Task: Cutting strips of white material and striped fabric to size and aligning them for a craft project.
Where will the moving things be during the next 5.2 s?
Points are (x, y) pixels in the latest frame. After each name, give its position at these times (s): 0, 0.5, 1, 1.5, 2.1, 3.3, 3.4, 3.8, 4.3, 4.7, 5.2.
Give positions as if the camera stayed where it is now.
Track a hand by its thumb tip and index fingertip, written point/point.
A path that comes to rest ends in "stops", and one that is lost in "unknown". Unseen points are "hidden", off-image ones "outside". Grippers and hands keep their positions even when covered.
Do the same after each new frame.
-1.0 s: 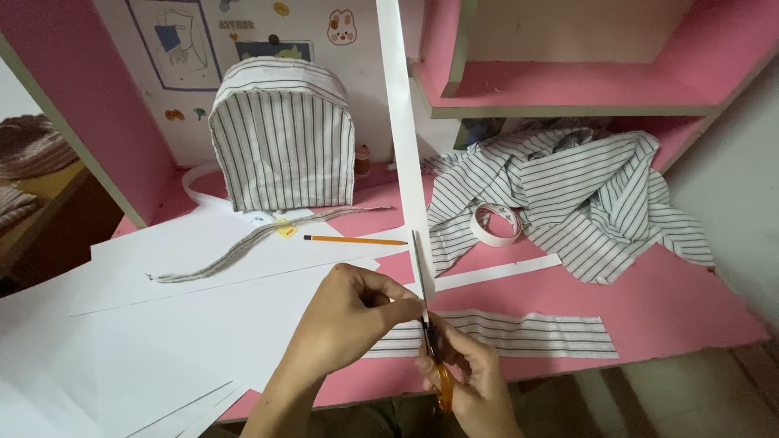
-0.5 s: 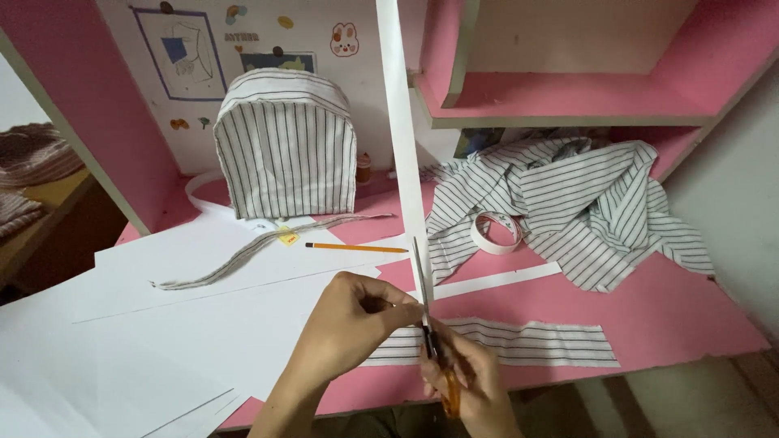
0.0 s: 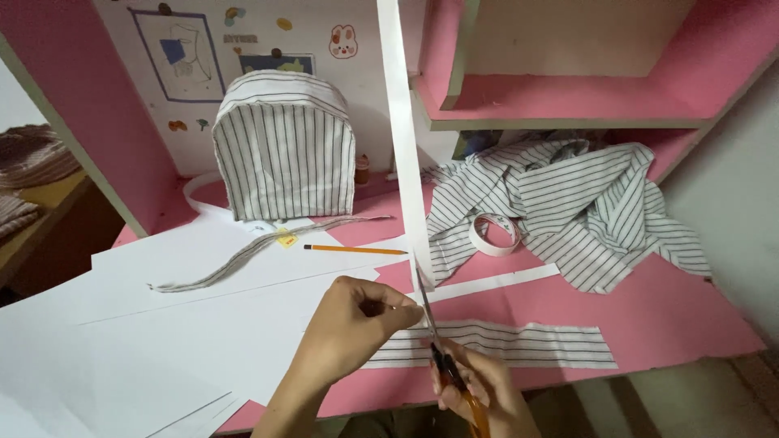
orange-handled scissors: (441, 353) (432, 307) (426, 297) (427, 294) (431, 289) (430, 263) (426, 259) (422, 255) (422, 252) stops
long white tape strip: (405, 158) (408, 160) (404, 151) (405, 144) (406, 140) (407, 131) (404, 129) (403, 127) (405, 125) (404, 123) (401, 117)
right hand: (438, 380)/(425, 341) (420, 333)/(408, 296) (412, 316)/(406, 270) (413, 314)/(405, 273) (417, 313)/(419, 272) (415, 280)/(408, 242) (411, 276)/(403, 246) (408, 269)/(396, 239) (405, 269)/(398, 239) (406, 269)/(404, 240) (408, 267)/(406, 249)

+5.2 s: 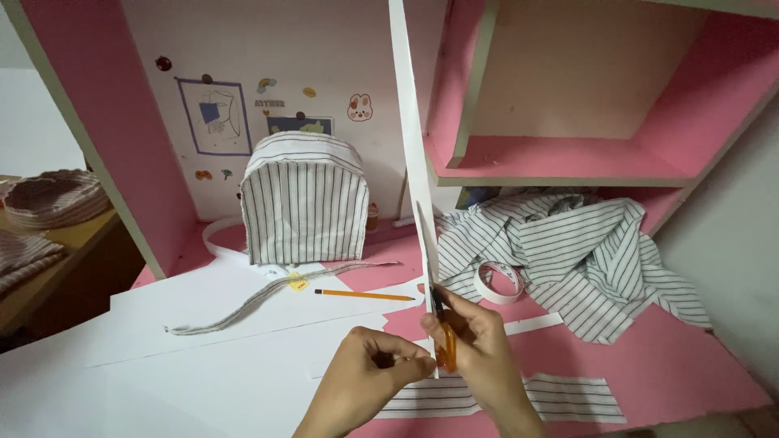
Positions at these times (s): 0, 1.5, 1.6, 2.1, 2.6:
orange-handled scissors: (436, 297) (426, 260) (426, 259) (425, 260) (436, 262)
long white tape strip: (417, 180) (414, 165) (415, 164) (416, 166) (423, 163)
right hand: (422, 316)/(419, 298) (410, 272)/(421, 293) (409, 272)/(423, 293) (409, 276)/(403, 269) (422, 274)/(425, 294)

